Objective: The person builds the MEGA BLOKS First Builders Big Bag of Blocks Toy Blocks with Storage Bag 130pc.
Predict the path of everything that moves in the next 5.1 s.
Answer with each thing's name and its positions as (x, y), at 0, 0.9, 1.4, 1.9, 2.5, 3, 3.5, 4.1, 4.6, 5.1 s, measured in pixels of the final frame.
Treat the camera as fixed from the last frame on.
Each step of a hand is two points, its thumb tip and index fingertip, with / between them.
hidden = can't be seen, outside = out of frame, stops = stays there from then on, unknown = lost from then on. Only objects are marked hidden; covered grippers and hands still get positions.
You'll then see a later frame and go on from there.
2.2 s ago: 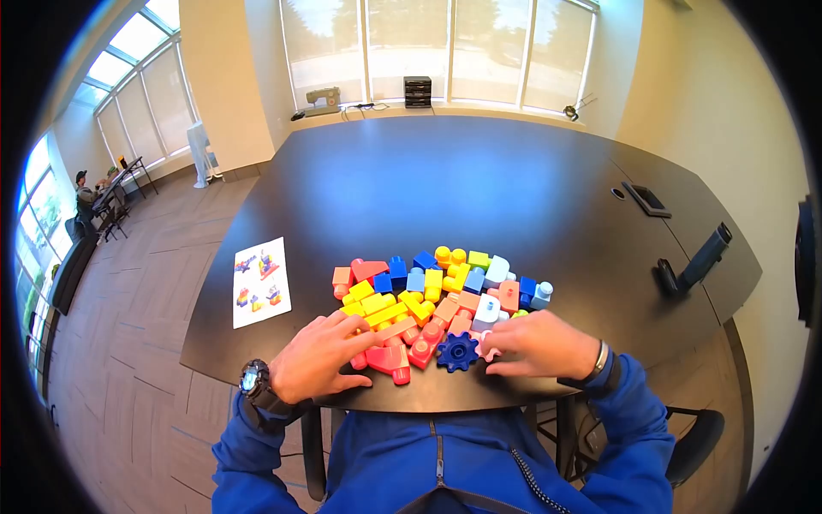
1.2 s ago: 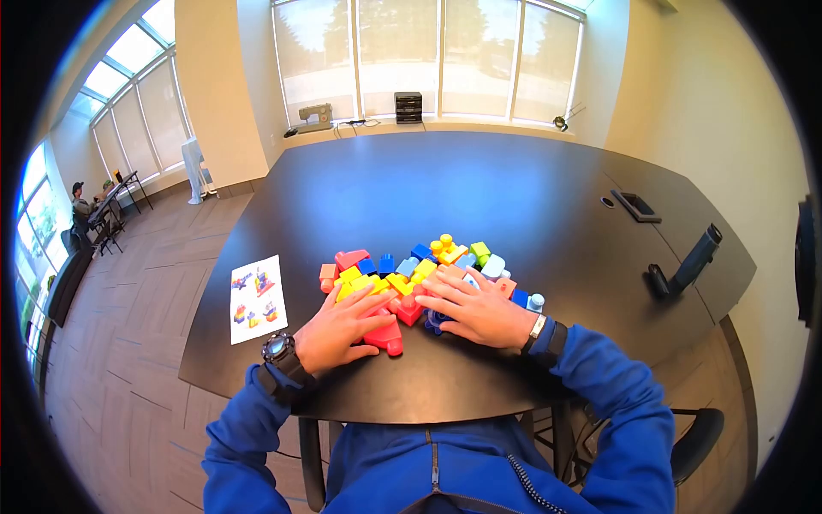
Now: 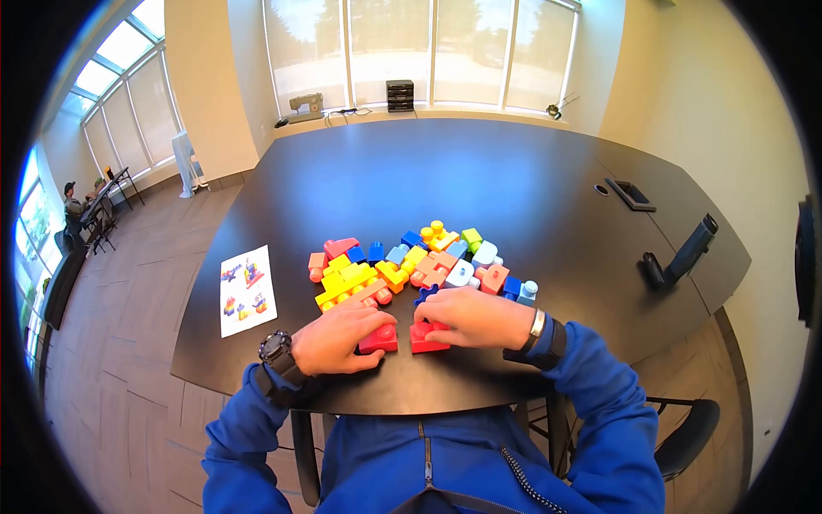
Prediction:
red sloped block: (378, 339) (390, 343) (397, 358) (398, 364) (396, 361) (386, 335) (391, 338) (397, 340) (398, 338) (387, 357)
red two-stud block: (429, 338) (423, 343) (428, 355) (430, 363) (427, 360) (417, 335) (422, 340) (427, 339) (427, 339) (429, 350)
red sloped block: (340, 247) (340, 247) (340, 247) (340, 247) (332, 249) (426, 262) (467, 338) (460, 336) (460, 335) (476, 351)
left hand: (380, 351)/(393, 321) (410, 355)/(413, 325) (413, 368)/(419, 340) (411, 373)/(420, 347) (410, 370)/(419, 346) (402, 344)/(406, 322) (407, 350)/(411, 326) (416, 353)/(416, 327) (415, 352)/(419, 325) (408, 367)/(408, 344)
right hand: (429, 335)/(424, 321) (505, 327)/(509, 313) (476, 298)/(477, 287) (376, 250)/(375, 248) (335, 252)/(332, 236) (427, 276)/(428, 249) (469, 346)/(467, 323) (452, 352)/(453, 326) (448, 348)/(448, 323) (463, 351)/(463, 330)

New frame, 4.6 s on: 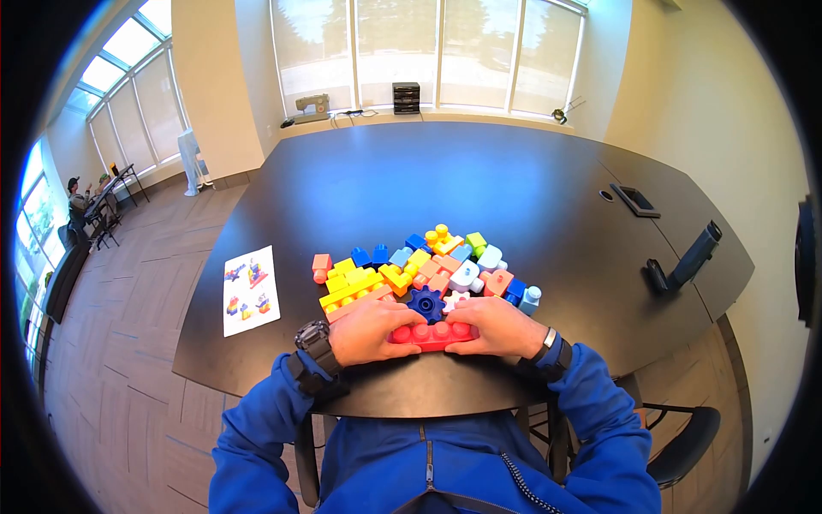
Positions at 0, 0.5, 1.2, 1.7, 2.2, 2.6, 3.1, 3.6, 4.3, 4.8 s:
red sloped block: (401, 335) (389, 354) (398, 365) (396, 350) (394, 342) (398, 341) (396, 343) (392, 350) stops
red sloped block: (464, 333) (480, 350) (479, 356) (466, 337) (463, 335) (462, 337) (464, 338) (468, 344) stops
long salmon four-stud block: (365, 301) (365, 301) (365, 301) (365, 301) (365, 301) (365, 301) (365, 310) (366, 316) (434, 331) (433, 338)
left hand: (418, 350)/(423, 323) (410, 365)/(411, 342) (426, 351)/(426, 330) (409, 372)/(417, 319) (401, 358)/(399, 332) (412, 356)/(405, 330) (413, 341)/(403, 311) (346, 329)/(340, 307) (404, 335)/(408, 316) (404, 352)/(402, 328)
right hand: (451, 347)/(451, 322) (466, 350)/(467, 329) (463, 373)/(469, 342) (452, 354)/(449, 319) (454, 351)/(446, 322) (450, 351)/(446, 324) (450, 349)/(447, 318) (465, 331)/(468, 307) (467, 331)/(460, 313) (464, 339)/(458, 320)

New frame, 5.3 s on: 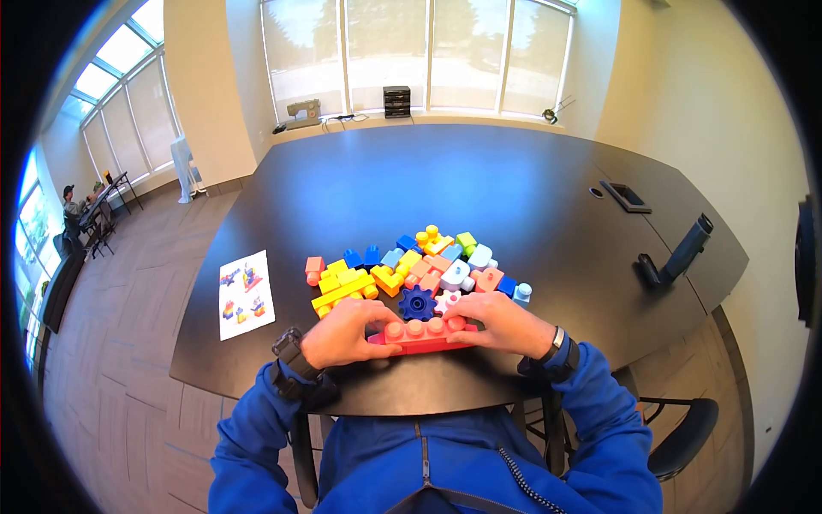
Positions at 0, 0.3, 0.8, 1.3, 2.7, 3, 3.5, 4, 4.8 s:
red sloped block: (381, 344) (387, 346) (390, 303) (388, 350) stops
red two-stud block: (425, 348) (431, 351) (424, 308) (430, 351) stops
red sloped block: (462, 339) (468, 341) (458, 300) (468, 343) stops
long salmon four-stud block: (425, 333) (429, 335) (423, 290) (430, 335) stops
long yellow four-stud block: (344, 293) (344, 293) (344, 293) (344, 293) (418, 300) stops
small salmon block: hidden hidden hidden (416, 251) (416, 251) (414, 252) (415, 242) (392, 271) (384, 294)
dark blue gear block: (416, 303) (416, 303) (417, 270) stops
lime green block: hidden hidden (492, 314) (485, 305) (475, 277) stops
left hand: (398, 349)/(396, 327) (401, 351)/(400, 328) (400, 303)/(396, 279) (408, 352)/(404, 315) (397, 307)/(404, 287) (390, 314)/(394, 292) (391, 315)/(392, 292) (392, 314)/(385, 281) (390, 308)/(386, 283)
right hand: (454, 336)/(448, 314) (461, 342)/(452, 318) (452, 295)/(444, 273) (494, 335)/(489, 315) (444, 240)/(441, 238) (408, 253)/(413, 239) (408, 254)/(410, 234) (398, 280)/(397, 261) (432, 255)/(416, 249)

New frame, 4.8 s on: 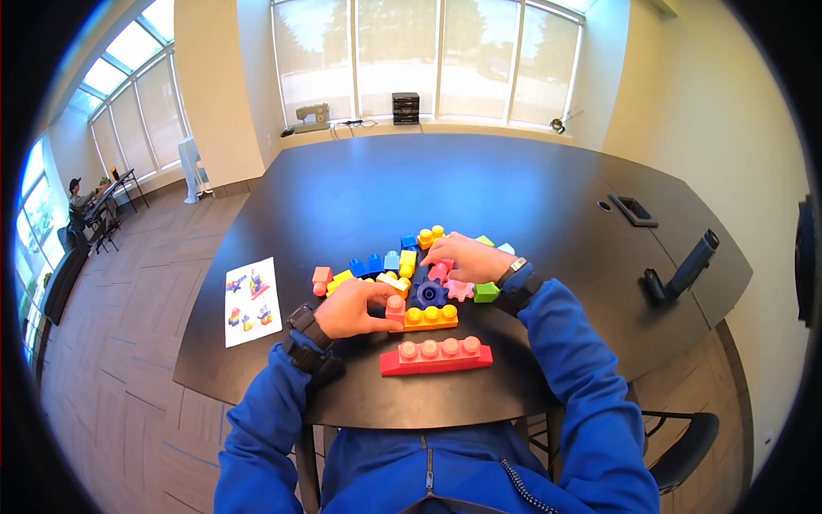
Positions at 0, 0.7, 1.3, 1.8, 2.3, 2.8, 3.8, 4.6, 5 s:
small salmon block: (441, 270) (425, 293) (415, 308) stops
small salmon block: hidden hidden hidden (443, 258) (440, 251) (438, 244) (436, 310) stops
small salmon block: (321, 279) (321, 279) (321, 279) (321, 279) (321, 279) (321, 276) (355, 256) (459, 300) (455, 310)
left hand: (400, 323)/(396, 297) (401, 326)/(395, 306) (404, 326)/(395, 306) (405, 325)/(394, 307) (407, 327)/(404, 297) (326, 271)/(320, 259) (341, 240)/(348, 247) (402, 328)/(399, 298) (401, 326)/(396, 304)
right hand: (443, 269)/(426, 263) (429, 303)/(420, 282) (417, 315)/(416, 297) (414, 320)/(417, 301) (420, 258)/(415, 246) (436, 254)/(433, 238) (437, 298)/(428, 260) (460, 310)/(460, 292) (457, 320)/(456, 300)

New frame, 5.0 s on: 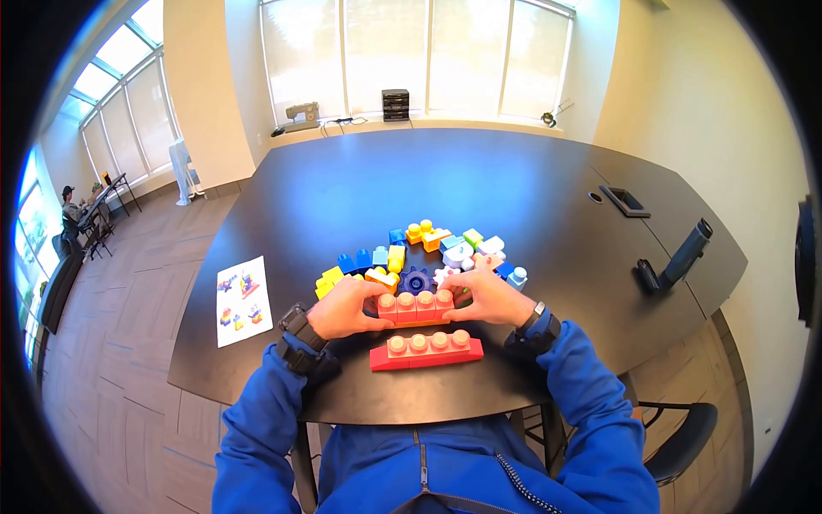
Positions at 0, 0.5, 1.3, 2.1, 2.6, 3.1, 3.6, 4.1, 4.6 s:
small yellow one-stud block: hidden hidden hidden (328, 296) (328, 296) (334, 297) (339, 298) (345, 296) (352, 293)
yellow block: (347, 285) (347, 285) (347, 285) (347, 285) (347, 285) (345, 284) (360, 293) (365, 289) (384, 302)
left hand: (391, 321)/(386, 299) (390, 323)/(389, 299) (375, 332)/(392, 281) (398, 353)/(402, 306) (401, 356)/(403, 305) (354, 287)/(345, 264) (346, 302)/(342, 284) (351, 287)/(348, 280) (353, 296)/(351, 286)
right hand: (447, 313)/(446, 294) (436, 318)/(436, 294) (457, 323)/(437, 264) (451, 350)/(435, 307) (451, 349)/(433, 306) (447, 358)/(424, 290) stops

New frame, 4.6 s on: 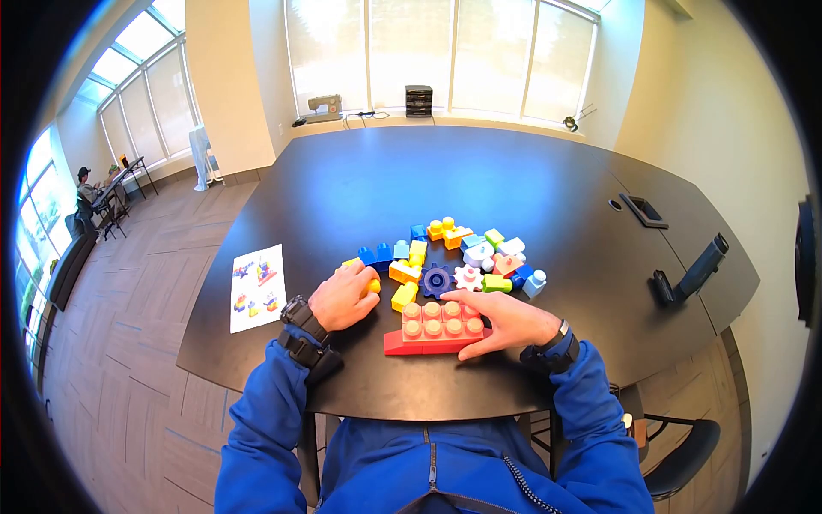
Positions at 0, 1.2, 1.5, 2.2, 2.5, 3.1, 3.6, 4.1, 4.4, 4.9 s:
small yellow one-stud block: (372, 287) (393, 283) (395, 281) (391, 281) (390, 281) (377, 287) (363, 284) (364, 291) stops
yellow two-stud block: (405, 271) (405, 271) (405, 271) (405, 271) (405, 271) (405, 271) (405, 271) (410, 271) (414, 259) (422, 266)
left hand: (373, 290)/(372, 279) (396, 289)/(395, 268) (397, 290)/(397, 268) unknown

